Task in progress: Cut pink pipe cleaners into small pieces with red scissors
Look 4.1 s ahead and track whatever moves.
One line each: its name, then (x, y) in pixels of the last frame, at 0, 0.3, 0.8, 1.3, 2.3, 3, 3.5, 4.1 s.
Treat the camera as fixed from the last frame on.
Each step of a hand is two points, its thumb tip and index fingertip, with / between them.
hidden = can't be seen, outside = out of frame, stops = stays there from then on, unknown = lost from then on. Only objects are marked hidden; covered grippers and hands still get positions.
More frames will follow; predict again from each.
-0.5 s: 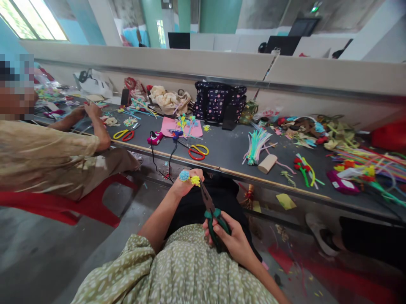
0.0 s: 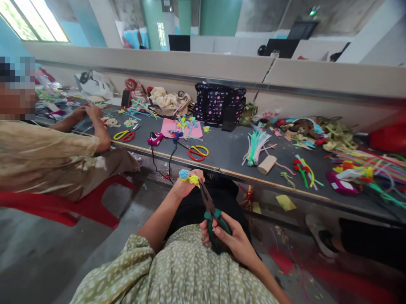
green-handled pliers: (212, 215) (212, 215) (211, 215) (213, 214) (211, 212) (217, 204) (220, 168) (220, 147)
yellow and blue pipe-cleaner flower sprig: (191, 178) (191, 178) (191, 179) (193, 180) (189, 173) (194, 168) (197, 154) (198, 134)
left hand: (194, 180)/(196, 186) (195, 180)/(196, 186) (196, 180)/(195, 187) (193, 184)/(195, 187) (192, 171)/(193, 178) (202, 174)/(204, 162) (205, 159)/(205, 151) (202, 139)/(203, 131)
right hand: (216, 228)/(215, 228) (216, 228)/(214, 228) (216, 228)/(214, 229) (214, 226)/(211, 225) (215, 226)/(213, 226) (219, 217)/(219, 217) (217, 175)/(219, 174) (219, 150)/(223, 148)

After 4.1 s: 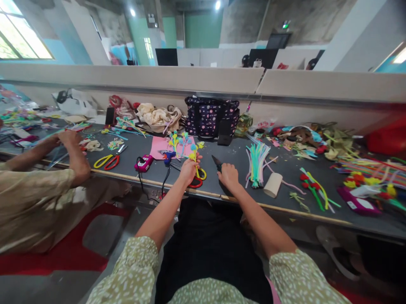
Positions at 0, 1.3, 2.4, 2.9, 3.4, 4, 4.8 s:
yellow and blue pipe-cleaner flower sprig: (194, 158) (204, 140) (209, 145) stops
left hand: (199, 164)/(199, 155) (209, 145)/(209, 145) (211, 147)/(211, 146) (211, 148)/(210, 148) (213, 148)/(213, 150) (211, 146)/(212, 146) (212, 145)/(212, 145)
right hand: (219, 172)/(223, 169) (209, 150)/(207, 150) (214, 145)/(214, 144) (212, 146)/(216, 139) (215, 145)/(217, 141) (212, 148)/(215, 142) (212, 149)/(214, 144)

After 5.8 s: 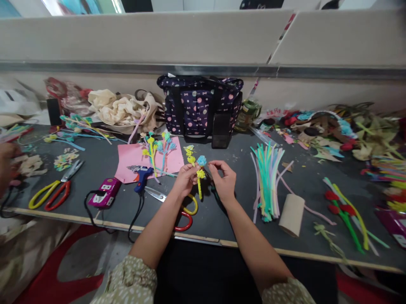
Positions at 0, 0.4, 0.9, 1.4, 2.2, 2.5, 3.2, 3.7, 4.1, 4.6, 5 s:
yellow and blue pipe-cleaner flower sprig: (199, 169) (200, 170) (200, 170) (200, 170) (201, 168) (200, 168) (201, 171) (201, 173) (203, 171) (197, 164) (194, 161)
right hand: (211, 166)/(209, 166) (209, 167)/(208, 168) (209, 168)/(209, 168) (207, 168)/(208, 167) (208, 168)/(208, 167) (207, 170)/(208, 165) (205, 173)/(208, 165) (205, 175)/(207, 166) (208, 170)/(208, 165) (208, 167)/(209, 161) (197, 176)/(199, 171)

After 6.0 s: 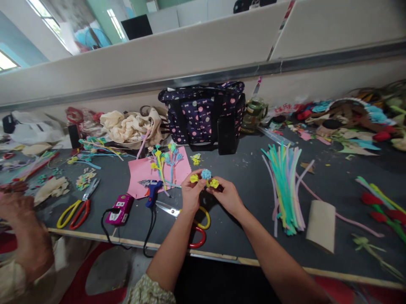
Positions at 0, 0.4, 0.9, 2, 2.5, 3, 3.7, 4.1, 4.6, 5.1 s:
yellow and blue pipe-cleaner flower sprig: (205, 179) (205, 181) (210, 178) (208, 174) (215, 170) (227, 164) (230, 165) (207, 165) (199, 163) (198, 159)
left hand: (205, 180)/(202, 172) (205, 180)/(204, 174) (204, 183)/(204, 170) (193, 174)/(196, 171) (212, 179)/(213, 176) (218, 186)/(219, 186) (219, 186)/(218, 182) (215, 181)/(214, 184) (206, 177)/(207, 180) (203, 177)/(204, 178)
right hand: (208, 189)/(209, 189) (210, 189)/(209, 187) (210, 187)/(208, 182) (208, 187)/(208, 186) (213, 181)/(214, 180) (223, 174)/(222, 172) (223, 173)/(227, 173) (216, 179)/(218, 174) (215, 181)/(215, 178) (215, 182)/(215, 179)

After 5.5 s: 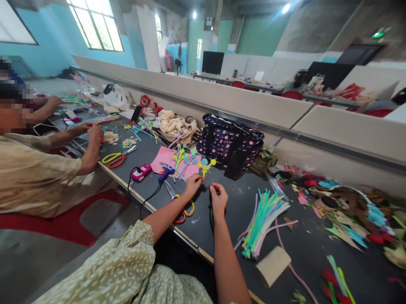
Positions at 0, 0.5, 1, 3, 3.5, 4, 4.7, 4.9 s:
yellow and blue pipe-cleaner flower sprig: (206, 166) (195, 157) (191, 161) (201, 166) (201, 166) (201, 166) (195, 160) (193, 158)
left hand: (203, 178)/(203, 179) (195, 171)/(195, 172) (188, 171)/(188, 174) unknown

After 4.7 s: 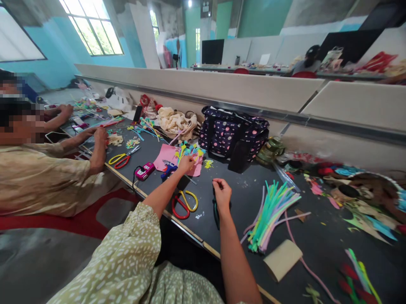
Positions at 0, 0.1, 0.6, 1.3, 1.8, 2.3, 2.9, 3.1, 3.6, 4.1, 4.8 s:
left hand: (194, 162)/(194, 164) (192, 160)/(193, 163) (188, 163)/(189, 165) (190, 165)/(191, 164) (200, 164)/(204, 162) unknown
right hand: (215, 182)/(213, 181) (215, 182)/(213, 181) (214, 183)/(212, 182) (214, 183)/(212, 182) (214, 182)/(212, 182) (214, 182)/(213, 181) (225, 179)/(221, 180) (228, 178)/(223, 182) (224, 179)/(224, 179) (221, 181)/(221, 179) (239, 187)/(238, 186)

